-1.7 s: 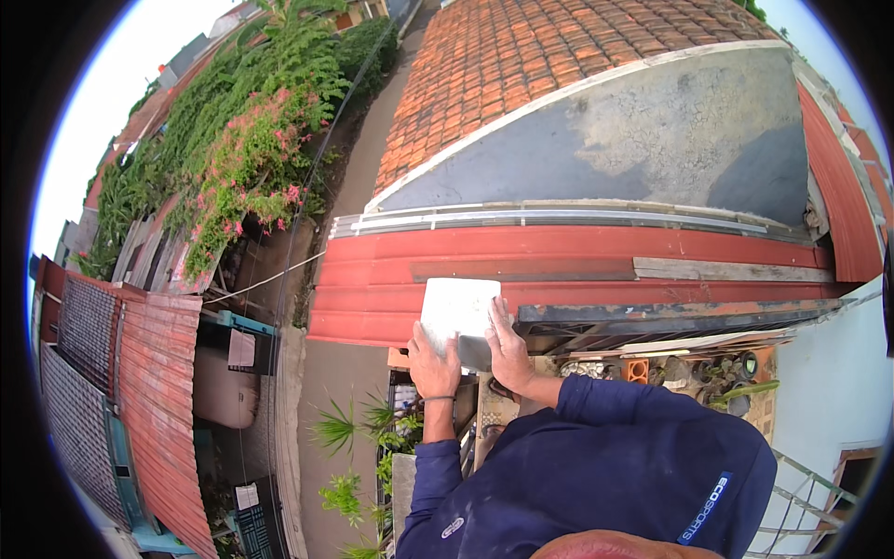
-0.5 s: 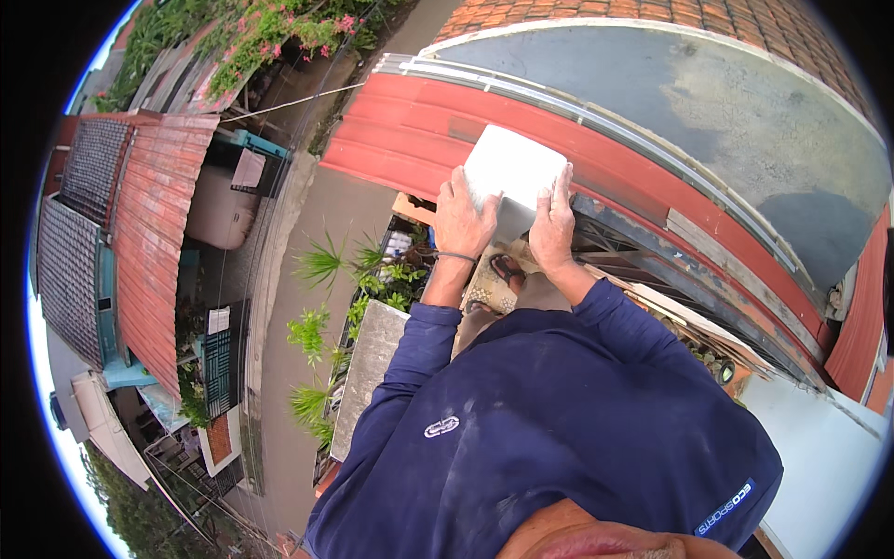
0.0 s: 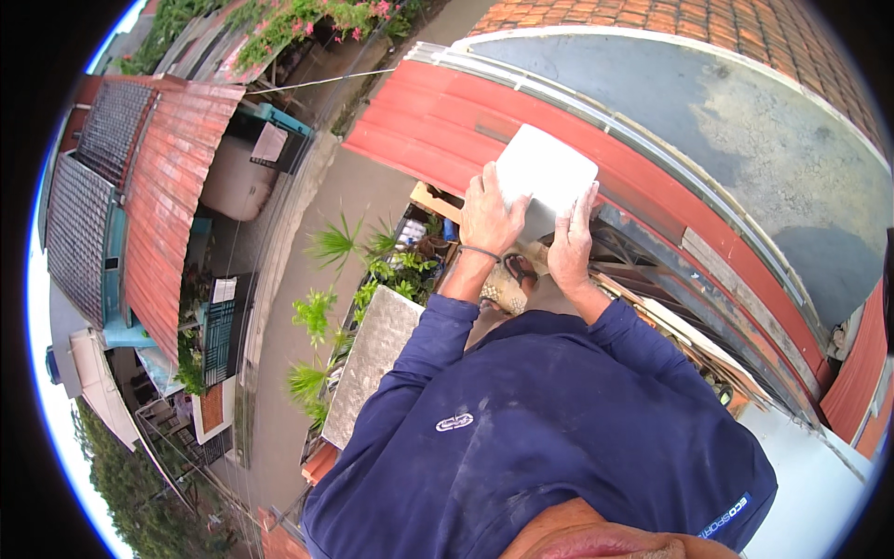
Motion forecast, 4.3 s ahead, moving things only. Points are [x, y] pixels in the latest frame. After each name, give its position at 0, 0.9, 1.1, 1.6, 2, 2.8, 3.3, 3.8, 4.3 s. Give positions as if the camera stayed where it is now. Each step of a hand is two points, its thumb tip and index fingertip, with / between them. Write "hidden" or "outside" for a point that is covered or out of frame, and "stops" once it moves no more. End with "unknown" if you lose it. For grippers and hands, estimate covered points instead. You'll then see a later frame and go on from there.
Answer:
small piece of sandpaper: [587, 198] [583, 208] [595, 177] [581, 202] [581, 202] [592, 174] [582, 197] [549, 260] [551, 273]
left hand: [526, 196]/[491, 163] [528, 201]/[492, 168] [526, 198]/[490, 162] [525, 198]/[491, 162] [526, 195]/[492, 163] [526, 198]/[490, 162] [526, 195]/[492, 164] [534, 199]/[505, 158] [578, 215]/[590, 188]
right hand: [566, 205]/[591, 180] [564, 211]/[588, 183] [567, 202]/[591, 174] [557, 213]/[579, 181] [554, 222]/[573, 190] [569, 189]/[590, 161] [560, 218]/[575, 186] [559, 285]/[551, 258] [564, 288]/[553, 267]

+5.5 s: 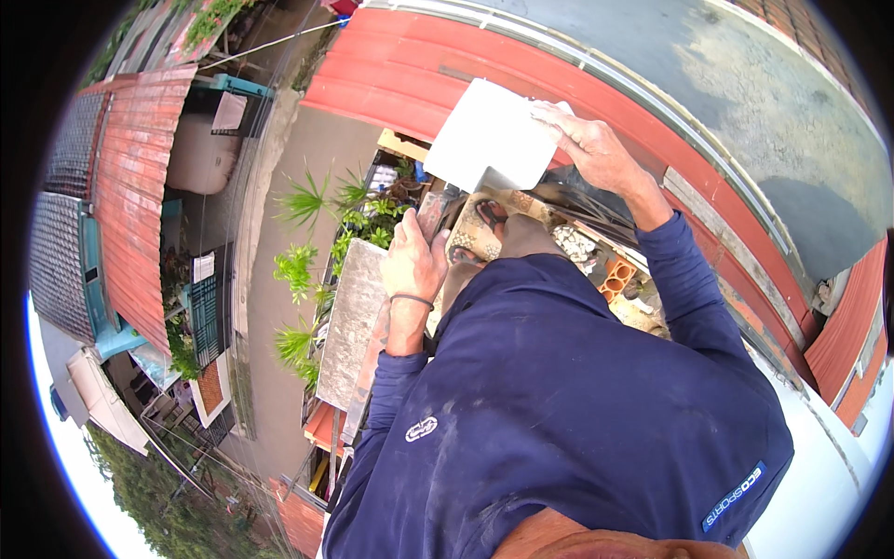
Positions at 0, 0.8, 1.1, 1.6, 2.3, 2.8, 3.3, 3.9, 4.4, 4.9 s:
small piece of sandpaper: [548, 110] [484, 83] [473, 75] [444, 121] [408, 200] [550, 107] [501, 85] [465, 78] [549, 109] [493, 82]
right hand: [552, 133]/[533, 111] [501, 99]/[478, 85] [495, 97]/[466, 78] [470, 138]/[448, 129] [444, 201]/[415, 196] [560, 126]/[549, 101] [510, 104]/[495, 79] [490, 104]/[469, 76] [554, 128]/[544, 104] [500, 101]/[490, 80]

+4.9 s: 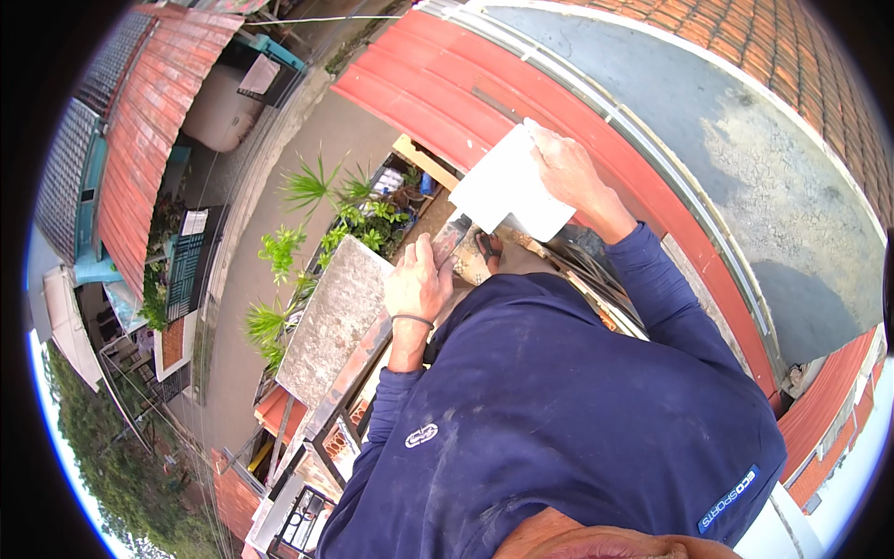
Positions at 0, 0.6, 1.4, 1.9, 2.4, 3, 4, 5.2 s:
small piece of sandpaper: [532, 129] [500, 128] [437, 204] [577, 164] [473, 128] [459, 178] [491, 142] hidden
left hand: [449, 262]/[424, 236] [452, 259]/[426, 236] [454, 260]/[426, 234] [453, 261]/[428, 235] [454, 261]/[427, 234] [461, 258]/[431, 234] [453, 198]/[453, 196] [459, 199]/[460, 195]
right hand: [534, 149]/[529, 125] [514, 142]/[499, 126] [459, 217]/[447, 208] [572, 181]/[574, 158] [484, 155]/[474, 128] [475, 190]/[461, 171] [505, 157]/[494, 140] unknown

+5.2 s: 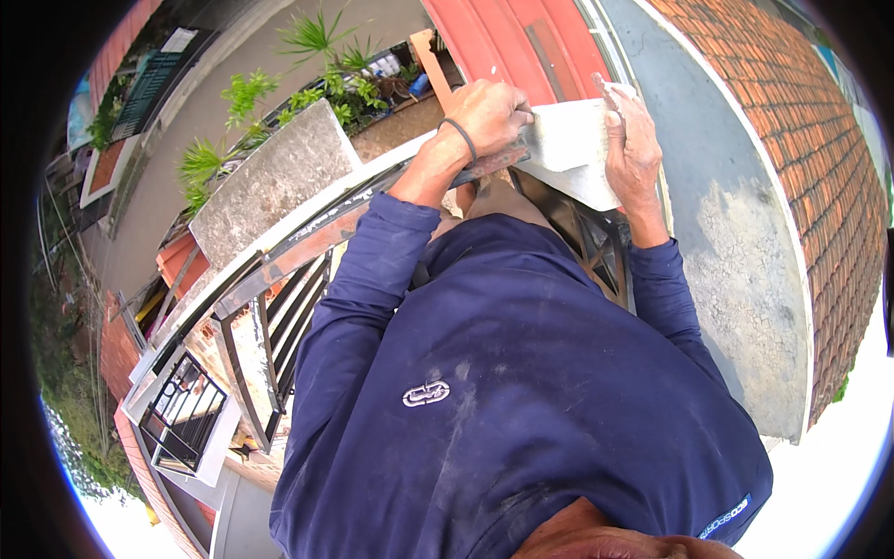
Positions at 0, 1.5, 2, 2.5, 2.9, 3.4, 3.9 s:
left hand: [524, 118]/[522, 114] [555, 152]/[526, 143] [550, 143]/[524, 135] [557, 128]/[533, 136] [561, 128]/[535, 128] [555, 94]/[547, 121] [555, 84]/[552, 118]

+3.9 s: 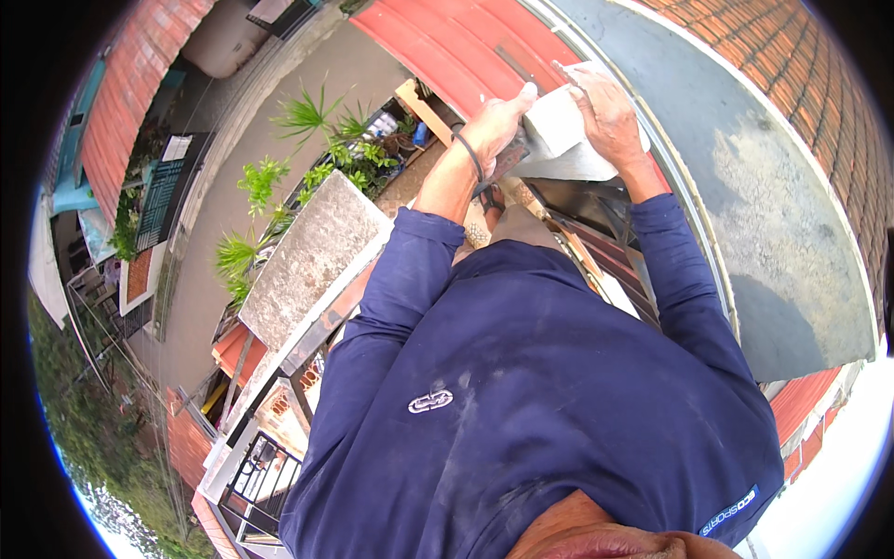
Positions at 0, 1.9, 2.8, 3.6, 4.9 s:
small piece of sandpaper: [567, 75] [536, 101] [518, 109] [522, 113] [390, 173]
left hand: [527, 85]/[538, 116] [443, 245]/[409, 231] [449, 238]/[417, 220] [444, 244]/[412, 231] [386, 303]/[354, 303]
right hand: [574, 91]/[572, 73] [557, 132]/[532, 112] [538, 128]/[539, 133] [541, 118]/[545, 120] [392, 177]/[394, 159]

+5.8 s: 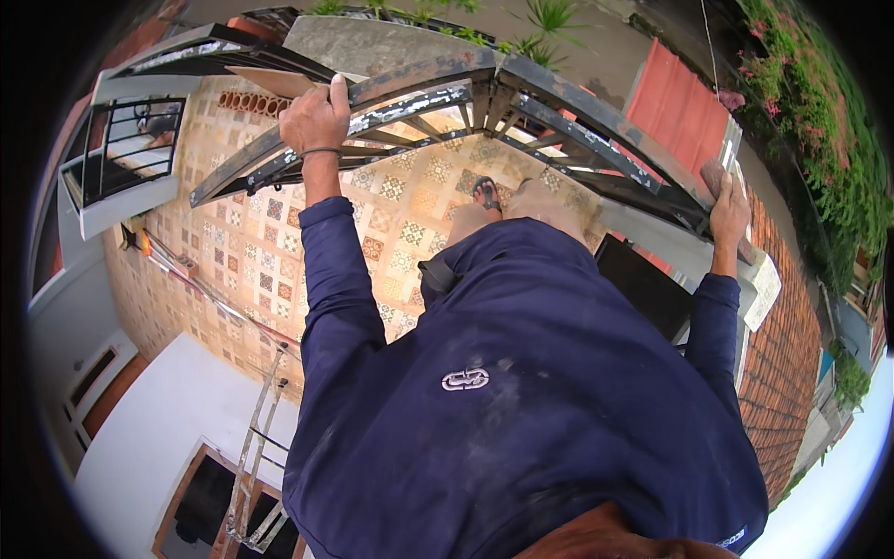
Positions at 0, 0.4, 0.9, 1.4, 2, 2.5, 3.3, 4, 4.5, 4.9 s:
left hand: [341, 78]/[330, 99] [349, 39]/[336, 52] [359, 15]/[345, 29] outside/[356, 16] [374, 1]/[359, 13] [378, 4]/[365, 10] outside/[375, 2] stops

